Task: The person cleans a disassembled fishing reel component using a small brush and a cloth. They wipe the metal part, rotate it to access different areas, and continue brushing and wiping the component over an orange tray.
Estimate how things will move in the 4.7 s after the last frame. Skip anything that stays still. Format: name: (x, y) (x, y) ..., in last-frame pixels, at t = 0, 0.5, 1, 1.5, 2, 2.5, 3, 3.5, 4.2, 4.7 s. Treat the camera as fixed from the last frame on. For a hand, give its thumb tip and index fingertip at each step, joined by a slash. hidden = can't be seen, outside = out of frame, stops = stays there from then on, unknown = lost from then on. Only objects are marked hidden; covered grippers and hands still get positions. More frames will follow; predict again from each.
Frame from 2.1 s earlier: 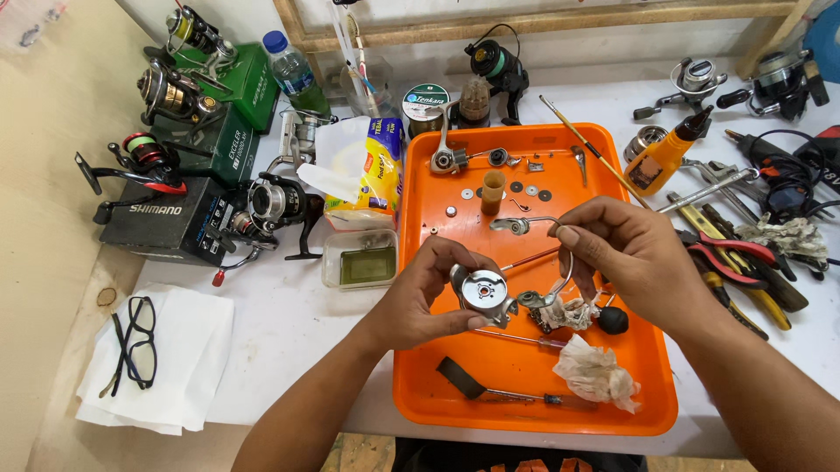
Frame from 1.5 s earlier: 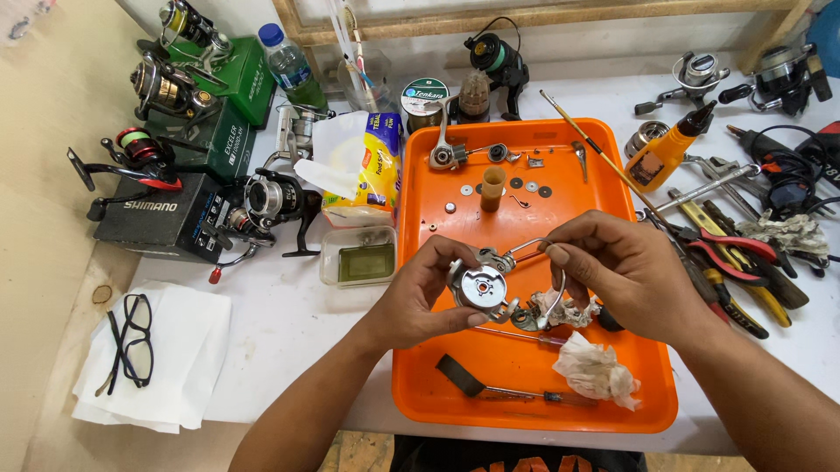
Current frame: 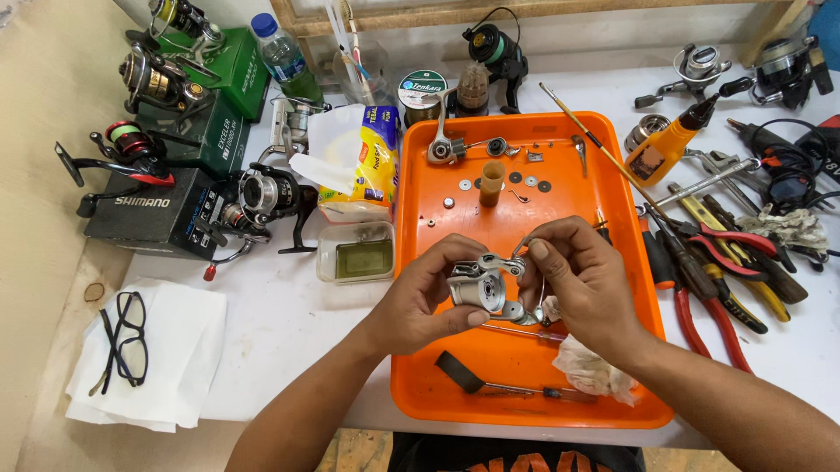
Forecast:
silver reel rotor: (480, 287) (486, 299) (481, 287) (456, 265) (414, 238) (395, 233) (415, 240) (429, 248) (445, 254) (479, 283)
curved metal bail wire: (541, 279) (531, 285) (527, 273) (521, 274) (508, 270) (496, 269) (449, 282) (449, 299) (448, 273) (448, 273)
left hand: (484, 315)/(486, 260) (497, 329)/(500, 270) (489, 316)/(484, 262) (463, 290)/(450, 238) (435, 256)/(398, 213) (410, 243)/(377, 211) (434, 257)/(399, 227) (446, 262)/(415, 234) (465, 277)/(431, 240) (506, 299)/(467, 294)
right hand: (537, 244)/(526, 240) (517, 252)/(507, 247) (517, 254)/(507, 263) (514, 257)/(505, 270) (522, 265)/(515, 267) (515, 269)/(505, 265) (469, 273)/(460, 274) (477, 279)/(472, 288) (470, 288)/(478, 283) (497, 315)/(496, 274)

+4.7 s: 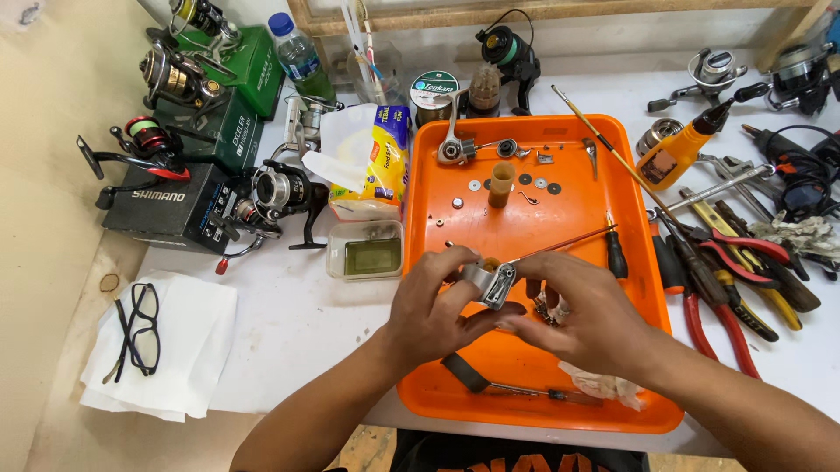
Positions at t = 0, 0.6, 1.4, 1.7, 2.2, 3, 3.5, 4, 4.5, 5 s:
silver reel rotor: (488, 282) (512, 240) (425, 213) (407, 204) (394, 201) (380, 213) (367, 208) (377, 207) (384, 214) (418, 226)
tan plastic tube container: (500, 186) (500, 186) (500, 186) (500, 186) (500, 181) (450, 151) (493, 69) (588, 68) (580, 80) (580, 80)
left hand: (516, 299)/(476, 292) (469, 275)/(458, 200) (403, 214)/(417, 176) (378, 206)/(396, 164) (364, 203)/(379, 160) (343, 218)/(364, 164) (329, 215)/(354, 164) (347, 210)/(366, 164) (349, 213)/(373, 168) (419, 243)/(406, 183)
right hand: (506, 314)/(506, 274) (535, 258)/(531, 221) (528, 155)/(532, 130) (527, 191)/(521, 165) (507, 202)/(512, 185) (456, 175)/(469, 160) (485, 106)/(508, 90) (587, 95)/(605, 91) (608, 71)/(628, 50) (513, 176)/(513, 171)

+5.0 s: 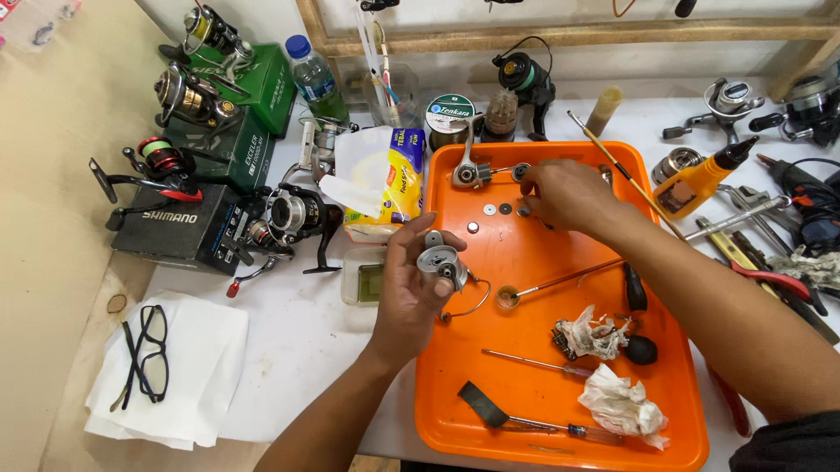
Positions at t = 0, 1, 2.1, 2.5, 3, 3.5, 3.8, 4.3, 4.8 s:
silver reel rotor: (442, 264) (445, 261) (489, 296) (497, 299) (501, 301) (482, 299) (476, 329) (475, 328) (478, 306)
left hand: (446, 284)/(428, 218) (440, 268)/(440, 217) (501, 319)/(501, 255) (512, 323)/(507, 260) (515, 326)/(509, 263) (483, 310)/(497, 262) (485, 293)/(496, 288) (493, 302)/(497, 299) (471, 287)/(488, 272)
right hand: (530, 204)/(530, 198) (521, 202)/(529, 201) (535, 312)/(525, 308) (541, 313)/(525, 308) (534, 313)/(522, 309) (544, 292)/(537, 289) (525, 292)/(516, 277) (509, 300)/(509, 285) (515, 315)/(514, 304)

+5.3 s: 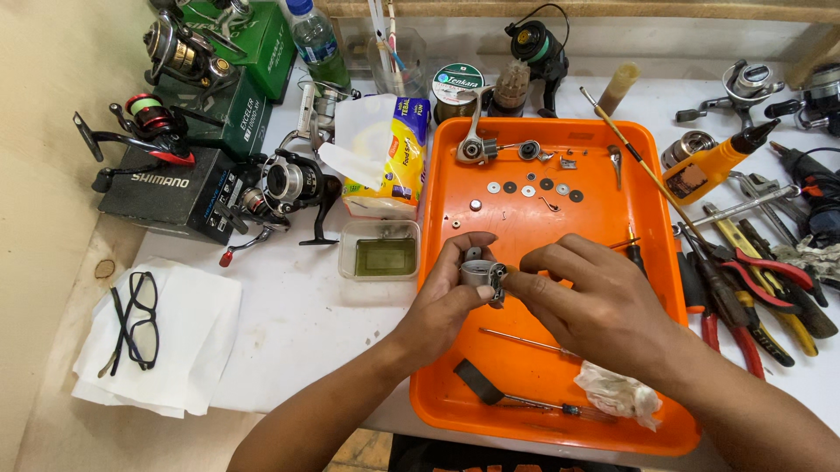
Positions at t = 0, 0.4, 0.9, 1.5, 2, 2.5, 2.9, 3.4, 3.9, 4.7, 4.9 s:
silver reel rotor: (482, 278) (471, 268) (471, 270) (459, 243) (471, 249) (476, 254) (490, 269) (493, 271) stops
red-handled paintbrush: (619, 245) (619, 245) (619, 245) (569, 260) (576, 248) (662, 277) (669, 265) (663, 317) (643, 364) (669, 326) (672, 322)
left hand: (487, 288)/(493, 243) (482, 286)/(484, 235) (479, 287)/(485, 234) (469, 261)/(460, 206) (478, 269)/(470, 209) (487, 282)/(473, 215) (502, 301)/(488, 229) (506, 303)/(496, 235) (508, 302)/(498, 239) stops
right hand: (518, 279)/(510, 279) (504, 293)/(497, 273) (526, 283)/(506, 267) (569, 267)/(559, 252) (568, 259)/(566, 252) (638, 269)/(609, 254) (600, 275)/(586, 264) (581, 302)/(566, 294) (576, 338)/(550, 328) (580, 313)/(561, 304) (588, 312)/(568, 304)

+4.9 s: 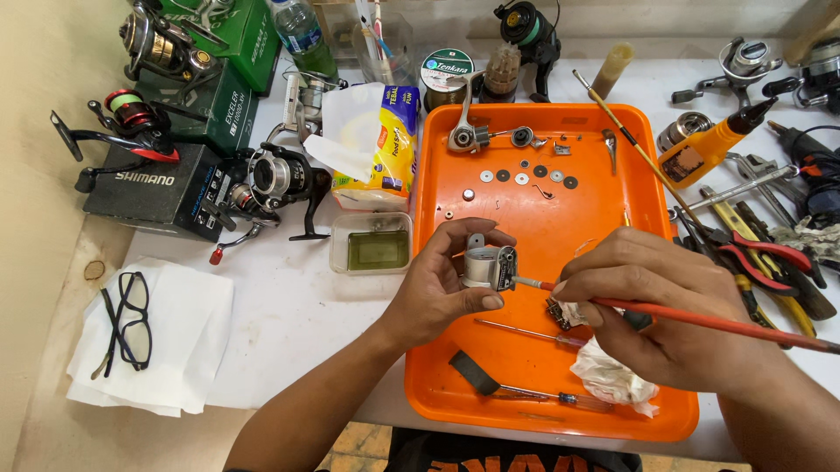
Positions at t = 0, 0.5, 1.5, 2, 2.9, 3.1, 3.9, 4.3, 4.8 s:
red-handled paintbrush: (665, 312) (666, 316) (669, 322) (667, 328) (663, 318) (663, 305) (662, 306) (651, 311) (645, 317)
right hand: (580, 303)/(560, 296) (582, 300)/(557, 292) (578, 305)/(556, 296) (566, 316)/(551, 305) (566, 295)/(558, 277) (563, 296)/(555, 280) (564, 298)/(563, 281) (549, 304)/(550, 288) (546, 305)/(544, 286)

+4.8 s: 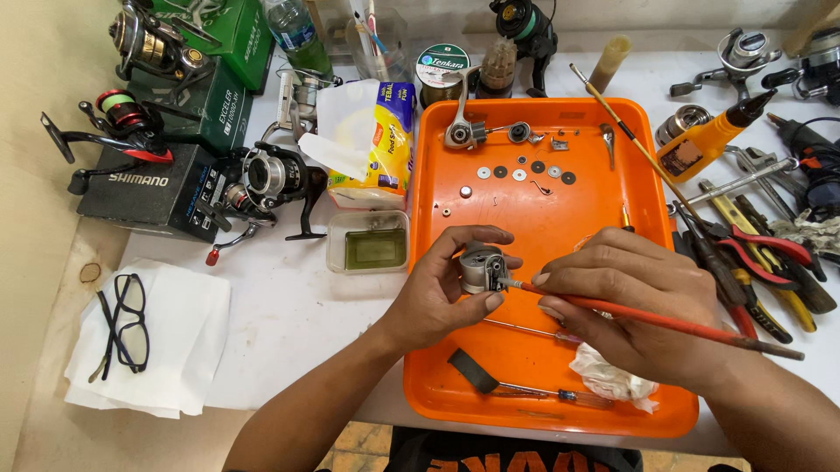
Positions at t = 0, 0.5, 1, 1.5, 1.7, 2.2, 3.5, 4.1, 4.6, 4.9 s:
silver reel rotor: (483, 269) (483, 268) (485, 268) (485, 268) (485, 268) (471, 254) (470, 246) (484, 257) stops
red-handled paintbrush: (643, 316) (640, 321) (632, 318) (635, 309) (651, 310) (626, 205) (575, 214) (662, 269) (623, 336) (646, 298)
left hand: (500, 295)/(498, 242) (501, 295)/(498, 239) (501, 295)/(498, 238) (501, 295)/(497, 238) (502, 297)/(497, 239) (490, 275)/(481, 225) (483, 268)/(474, 225) (500, 287)/(488, 232) stops
right hand: (543, 304)/(541, 285) (541, 306)/(539, 286) (539, 309)/(535, 293) (541, 306)/(539, 290) (547, 302)/(545, 286) (573, 223)/(568, 223) (542, 236)/(538, 232) (562, 264)/(559, 254) (547, 305)/(535, 284) (555, 288)/(543, 275)

